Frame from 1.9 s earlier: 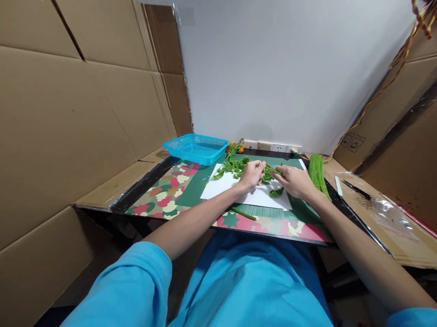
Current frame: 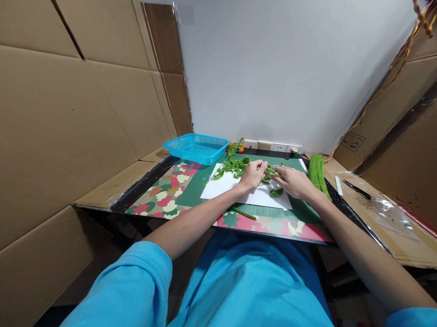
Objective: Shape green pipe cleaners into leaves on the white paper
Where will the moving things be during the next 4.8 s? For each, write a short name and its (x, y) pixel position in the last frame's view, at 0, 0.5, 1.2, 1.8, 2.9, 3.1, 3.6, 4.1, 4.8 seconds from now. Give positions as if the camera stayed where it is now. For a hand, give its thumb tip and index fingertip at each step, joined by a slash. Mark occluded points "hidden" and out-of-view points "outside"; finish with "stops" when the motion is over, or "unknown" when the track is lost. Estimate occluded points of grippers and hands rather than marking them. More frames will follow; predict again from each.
green pipe cleaner leaf sprig: (271, 173) (271, 176) (271, 177) (271, 177) (272, 179) (271, 180) (272, 180) (273, 180) (275, 182)
left hand: (272, 159)/(264, 172) (275, 163)/(266, 174) (271, 166)/(265, 174) (271, 167)/(266, 175) (271, 169)/(266, 176) (271, 169)/(266, 176) (271, 169)/(266, 176) (272, 172)/(268, 178) (275, 175)/(269, 182)
right hand: (271, 174)/(274, 177) (271, 177)/(275, 181) (270, 179)/(277, 184) (271, 180)/(278, 184) (271, 181)/(277, 184) stops

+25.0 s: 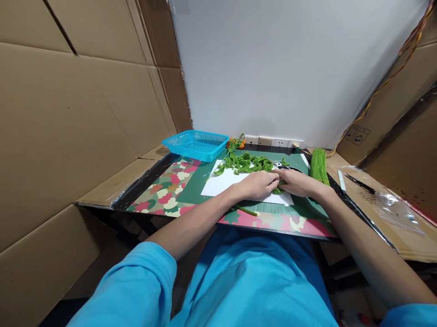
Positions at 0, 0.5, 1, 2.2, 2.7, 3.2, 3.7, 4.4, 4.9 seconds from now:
left hand: (279, 183)/(273, 189) (278, 183)/(273, 189) (278, 183)/(273, 190) (280, 180)/(275, 183) (274, 176)/(271, 180) (273, 176)/(270, 180) (270, 173)/(266, 178) (271, 176)/(267, 181) (272, 177)/(267, 182)

